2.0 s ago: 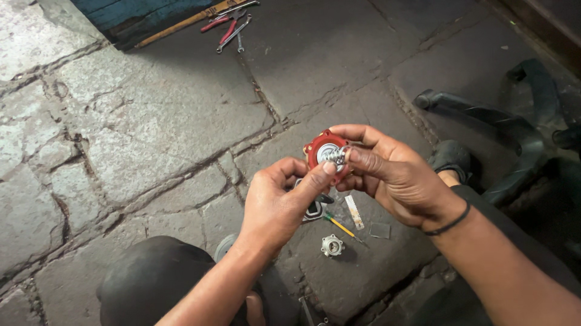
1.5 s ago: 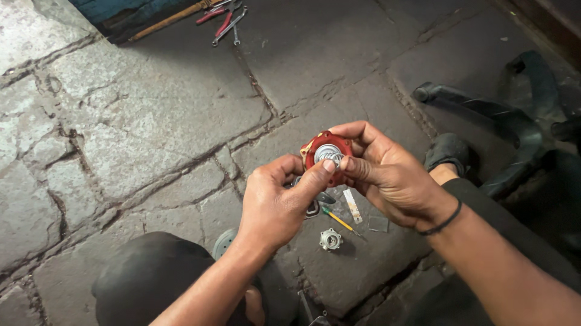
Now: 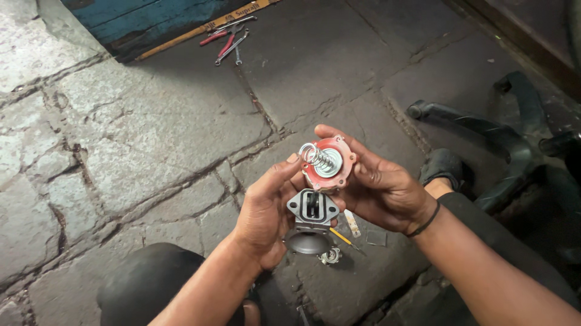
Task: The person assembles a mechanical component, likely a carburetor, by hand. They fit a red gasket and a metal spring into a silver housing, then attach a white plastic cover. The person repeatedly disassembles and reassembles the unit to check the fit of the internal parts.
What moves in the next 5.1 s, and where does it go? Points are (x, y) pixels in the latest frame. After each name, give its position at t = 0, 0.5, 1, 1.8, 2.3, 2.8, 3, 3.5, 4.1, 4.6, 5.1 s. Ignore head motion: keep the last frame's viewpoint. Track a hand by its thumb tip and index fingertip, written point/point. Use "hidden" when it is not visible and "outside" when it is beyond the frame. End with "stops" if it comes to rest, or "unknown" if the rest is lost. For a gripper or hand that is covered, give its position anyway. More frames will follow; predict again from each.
red diaphragm gasket with metal spring: (327, 163) (355, 142) (343, 171) (327, 172) (326, 177) (327, 180) (325, 183) (321, 174) (321, 174) (314, 180) (312, 188)
silver metal housing with lever: (311, 220) (303, 217) (290, 174) (292, 176) (295, 179) (295, 182) (294, 183) (295, 185) (299, 191) (293, 190) (289, 189)
left hand: (292, 154)/(330, 161) (278, 154)/(317, 172) (254, 147)/(273, 138) (273, 149)/(279, 139) (275, 153)/(283, 141) (273, 153)/(289, 146) (274, 152)/(287, 146) (275, 155)/(289, 150) (284, 152)/(304, 157) (278, 153)/(296, 156) (270, 150)/(285, 153)
right hand: (361, 166)/(318, 132) (390, 133)/(342, 122) (376, 161)/(327, 151) (340, 173)/(324, 147) (323, 201)/(322, 145) (327, 211)/(328, 153) (328, 212)/(327, 158) (324, 199)/(317, 151) (332, 187)/(327, 165) (330, 197)/(322, 176) (323, 194)/(320, 183)

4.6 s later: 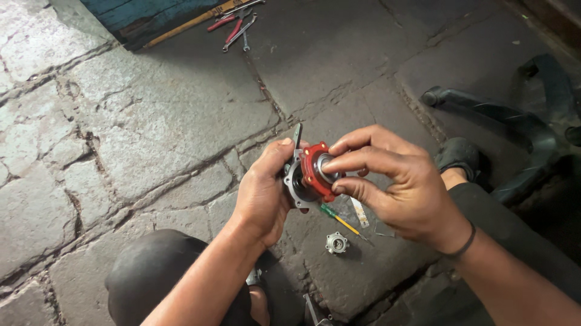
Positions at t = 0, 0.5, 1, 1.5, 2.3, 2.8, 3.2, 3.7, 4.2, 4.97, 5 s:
red diaphragm gasket with metal spring: (320, 170) (319, 179) (311, 193) (304, 199) (304, 200) (305, 209) (311, 217) (346, 181) (358, 161) (387, 161) (388, 160)
silver metal housing with lever: (300, 181) (295, 179) (291, 183) (287, 179) (284, 177) (287, 179) (296, 183) (297, 180) (297, 185) stops
left hand: (284, 143)/(303, 146) (276, 140)/(292, 144) (270, 143)/(283, 149) (264, 151)/(277, 143) (258, 145)/(274, 140) (265, 143)/(288, 141) (276, 147)/(297, 149) (275, 141)/(295, 146) (274, 147)/(292, 153) (266, 141)/(302, 147) (268, 142)/(304, 147)
right hand: (336, 188)/(328, 167) (329, 185)/(327, 174) (319, 194)/(325, 161) (311, 199)/(304, 203) (310, 203)/(315, 212) (308, 221)/(300, 180) (318, 224)/(308, 192) (355, 180)/(327, 170) (369, 157)/(335, 154) (399, 147)/(365, 143) (401, 145)/(365, 143)

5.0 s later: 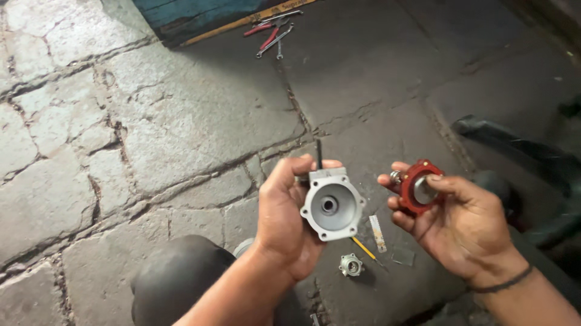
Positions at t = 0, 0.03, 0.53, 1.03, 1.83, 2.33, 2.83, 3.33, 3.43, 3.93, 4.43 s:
red diaphragm gasket with metal spring: (420, 188) (421, 188) (430, 196) (465, 206) (436, 207) (428, 202) (420, 189) (433, 169) (444, 171) (476, 179) (480, 178)
silver metal housing with lever: (332, 205) (333, 207) (333, 203) (330, 205) (327, 204) (338, 220) (351, 205) (398, 223) (388, 213) (355, 215) (374, 214)
left hand: (302, 157)/(337, 167) (304, 159)/(339, 167) (305, 160)/(327, 167) (306, 166)/(325, 165) (305, 167)/(324, 167) (349, 181)/(338, 184) (367, 214)/(368, 183) (413, 229)/(412, 177) (407, 213)/(397, 177) (356, 173)/(349, 173) (376, 156)/(387, 184)
right hand: (435, 176)/(397, 168) (437, 174)/(398, 168) (446, 168)/(396, 174) (512, 150)/(407, 168) (443, 150)/(406, 180) (423, 142)/(400, 180) (425, 134)/(399, 168) (460, 114)/(404, 140) (477, 114)/(417, 140) (517, 120)/(455, 146) (516, 117)/(458, 139)

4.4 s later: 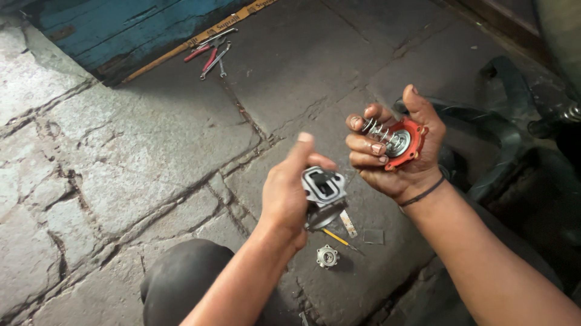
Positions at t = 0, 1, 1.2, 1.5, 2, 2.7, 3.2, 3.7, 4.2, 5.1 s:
red diaphragm gasket with metal spring: (401, 143) (372, 137) (361, 136) (358, 142) (315, 135) (317, 137) (316, 139) stops
silver metal housing with lever: (323, 197) (335, 189) (331, 190) (337, 192) (303, 185) (305, 185) (304, 186) (306, 185) (307, 183) (305, 188)
left hand: (312, 143)/(329, 166) (345, 131)/(347, 156) (336, 131)/(349, 143) (343, 138)/(347, 141) (318, 142)/(310, 132) (312, 137)/(318, 133) (310, 138)/(317, 135) (307, 138)/(315, 144) (306, 139)/(315, 145) (312, 141)/(316, 139)
right hand: (416, 86)/(375, 113) (389, 77)/(322, 100) (371, 84)/(320, 109) (374, 100)/(344, 125) (337, 130)/(319, 123) (334, 132)/(322, 127) (330, 135)/(323, 129) (327, 135)/(322, 131) (325, 134)/(323, 132) (332, 135)/(317, 133)

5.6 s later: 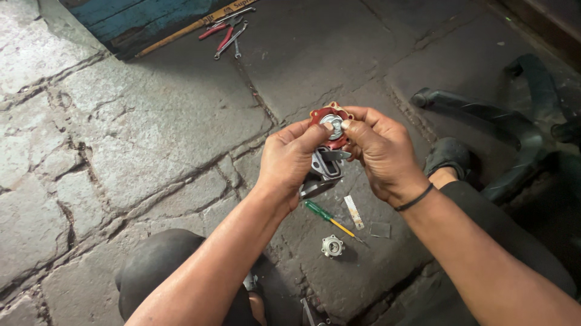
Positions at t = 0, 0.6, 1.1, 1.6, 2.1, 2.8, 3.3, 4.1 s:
red diaphragm gasket with metal spring: (331, 127) (333, 126) (334, 129) (335, 128) (339, 138) (349, 138) (341, 138) (338, 138)
silver metal housing with lever: (320, 172) (320, 174) (318, 175) (319, 174) (317, 180) (317, 186) (311, 188) (310, 189)
left hand: (327, 125)/(335, 122) (328, 127)/(332, 124) (312, 119)/(325, 131) (316, 127)/(327, 124) (322, 133)/(332, 129) (310, 118)/(348, 140) (305, 117)/(355, 134) (300, 114)/(352, 132)
right hand: (347, 123)/(337, 116) (360, 119)/(335, 112) (364, 115)/(339, 116) (359, 116)/(356, 128) (356, 164)/(346, 96) (352, 164)/(348, 112) (344, 165)/(339, 110) (339, 171)/(338, 108)

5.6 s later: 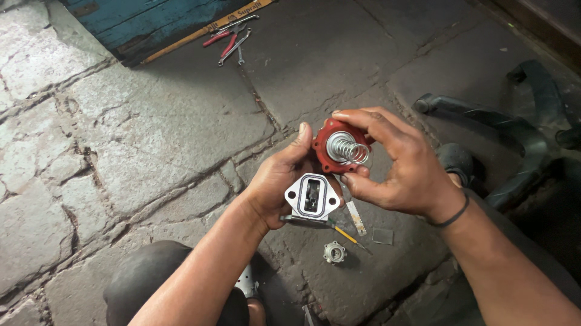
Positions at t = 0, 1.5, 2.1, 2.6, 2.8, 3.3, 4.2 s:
red diaphragm gasket with metal spring: (341, 146) (350, 181) (349, 179) (345, 176) (344, 172) (346, 171) (282, 159)
silver metal housing with lever: (311, 199) (307, 225) (307, 225) (307, 221) (307, 219) (309, 216) (251, 200)
left hand: (301, 120)/(355, 140) (330, 175)/(356, 187) (328, 165)/(357, 175) (326, 159)/(354, 173) (324, 157)/(353, 168) (326, 154)/(356, 166) (272, 156)/(293, 163)
right hand: (350, 177)/(338, 115) (376, 200)/(344, 155) (376, 198)/(352, 151) (375, 184)/(351, 150) (374, 185)/(350, 144) (376, 177)/(354, 143) (567, 207)/(570, 198)

